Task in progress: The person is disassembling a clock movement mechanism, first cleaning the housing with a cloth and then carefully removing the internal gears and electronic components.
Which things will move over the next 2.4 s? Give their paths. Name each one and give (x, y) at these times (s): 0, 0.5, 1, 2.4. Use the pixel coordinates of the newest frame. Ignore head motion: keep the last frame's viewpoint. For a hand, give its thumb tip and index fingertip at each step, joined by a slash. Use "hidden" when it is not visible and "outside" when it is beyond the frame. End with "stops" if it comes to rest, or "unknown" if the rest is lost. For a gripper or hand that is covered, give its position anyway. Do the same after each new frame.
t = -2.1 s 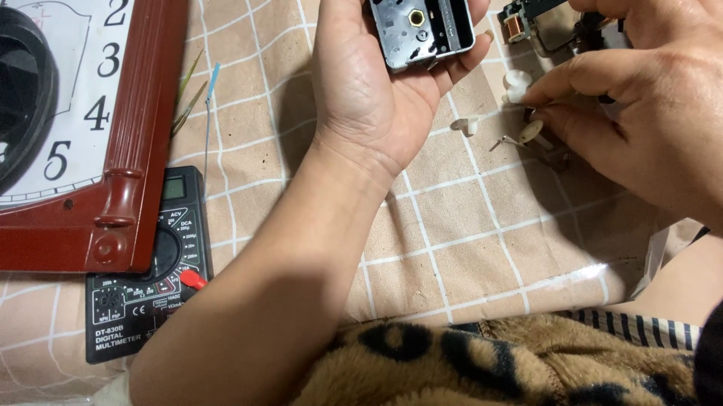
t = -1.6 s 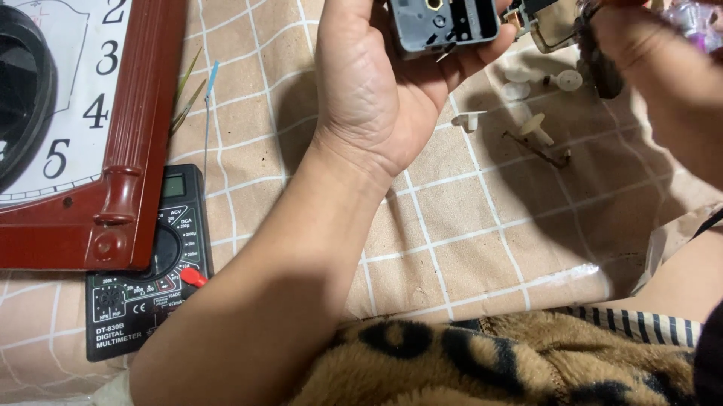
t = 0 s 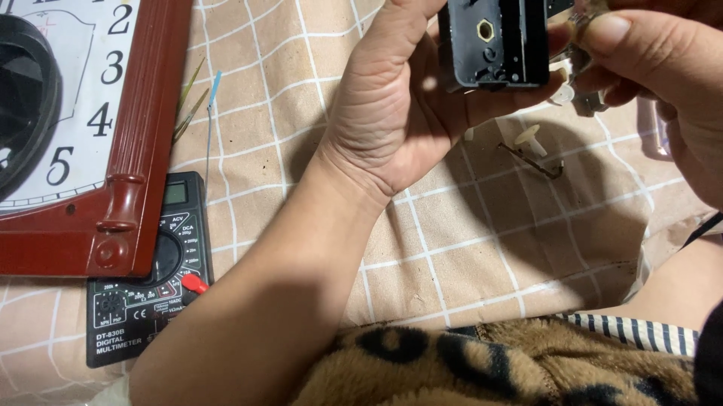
black plastic clock movement housing: (495, 41) (513, 39) (521, 49) (529, 60)
left hand: outside outside (477, 6)/outside (496, 23)/(510, 1)
right hand: (604, 27)/(565, 27) outside/(610, 15) outside/(461, 16) (536, 9)/(552, 9)

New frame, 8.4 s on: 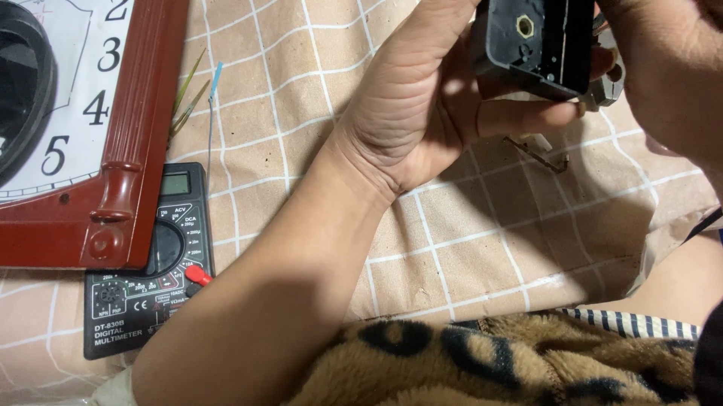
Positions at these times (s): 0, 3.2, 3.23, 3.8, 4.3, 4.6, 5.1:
left hand: outside outside/(541, 38) outside/(542, 39) outside outside outside (493, 2)/(535, 0)
right hand: outside/(591, 16) (618, 60)/(612, 75) (618, 60)/(612, 75) (631, 47)/(609, 24) (670, 8)/(637, 3) (651, 10)/outside (627, 57)/(623, 52)

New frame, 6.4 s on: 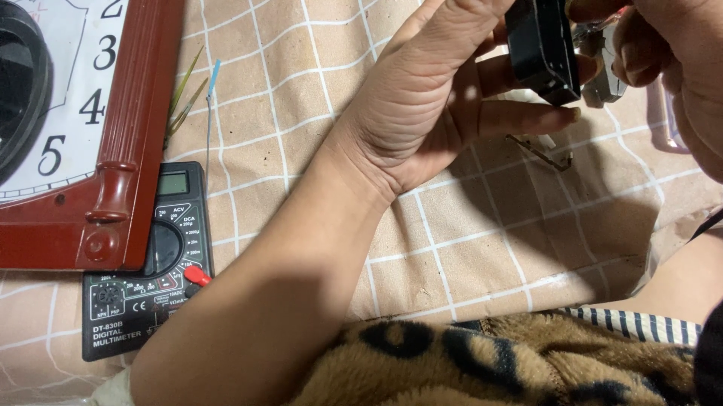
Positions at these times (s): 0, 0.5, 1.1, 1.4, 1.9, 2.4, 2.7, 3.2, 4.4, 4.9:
black plastic clock movement housing: (543, 47) (542, 44) (543, 56) (541, 57) (551, 65) (545, 56) (543, 54) (542, 52) (548, 58) (552, 67)
metal battery contact strip: hidden hidden (569, 24) (566, 28) (566, 21) (566, 13) (566, 8) hidden hidden hidden
left hand: outside outside outside/(584, 25) outside/(584, 29) outside/(560, 6) outside/(562, 23) outside/(565, 17) outside outside outside/(575, 13)
right hand: outside/(589, 9) outside/(594, 16) outside (591, 10)/outside (564, 31)/(574, 29) outside outside outside/(584, 40) (603, 17)/(576, 34) (573, 47)/(588, 47)

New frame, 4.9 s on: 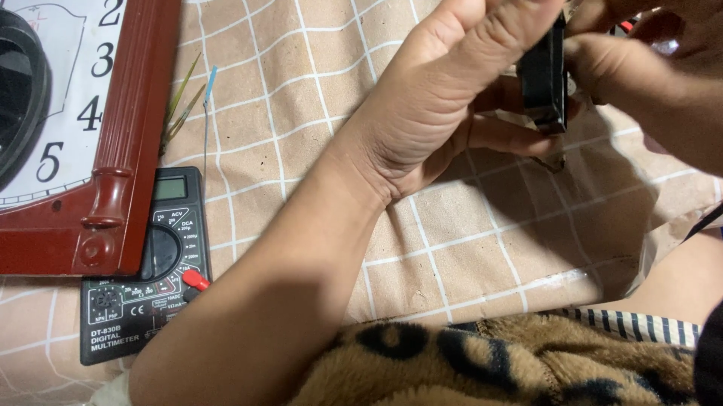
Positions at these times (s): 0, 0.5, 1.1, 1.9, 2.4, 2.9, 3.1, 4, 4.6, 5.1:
black plastic clock movement housing: (544, 70) (540, 62) (542, 61) (553, 79) (556, 82) (557, 73) (559, 65) (576, 67) (573, 77) (569, 58)
metal battery contact strip: hidden (557, 20) (561, 26) hidden hidden (571, 45) (575, 31) hidden hidden hidden
left hand: outside/(567, 17) outside outside (564, 2)/(554, 34) (571, 2)/(537, 51) (553, 4)/(568, 10) outside/(583, 7) (567, 5)/(603, 17) (593, 32)/outside (588, 38)/outside
right hand: (568, 50)/(583, 50) (584, 4)/(571, 9) (576, 28)/(566, 51) (583, 91)/(568, 92) (585, 66)/(600, 57) (591, 27)/(587, 28) (594, 20)/(583, 5) outside outside outside

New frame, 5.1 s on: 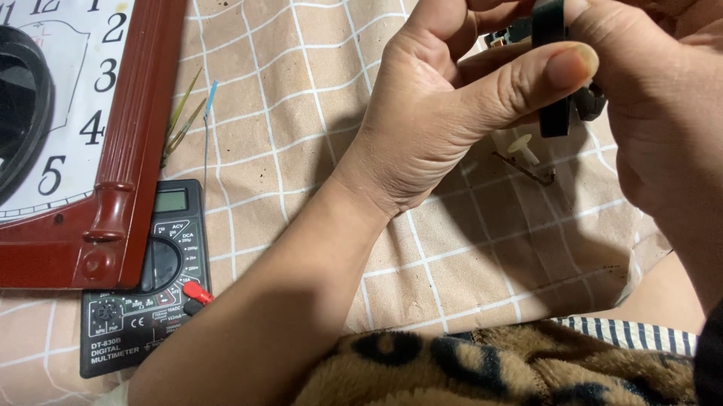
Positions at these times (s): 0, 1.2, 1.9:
black plastic clock movement housing: (554, 79) (555, 91) (559, 95)
left hand: (570, 63)/outside (570, 55)/outside (581, 69)/(568, 12)
right hand: outside outside/(601, 52) outside/(607, 51)

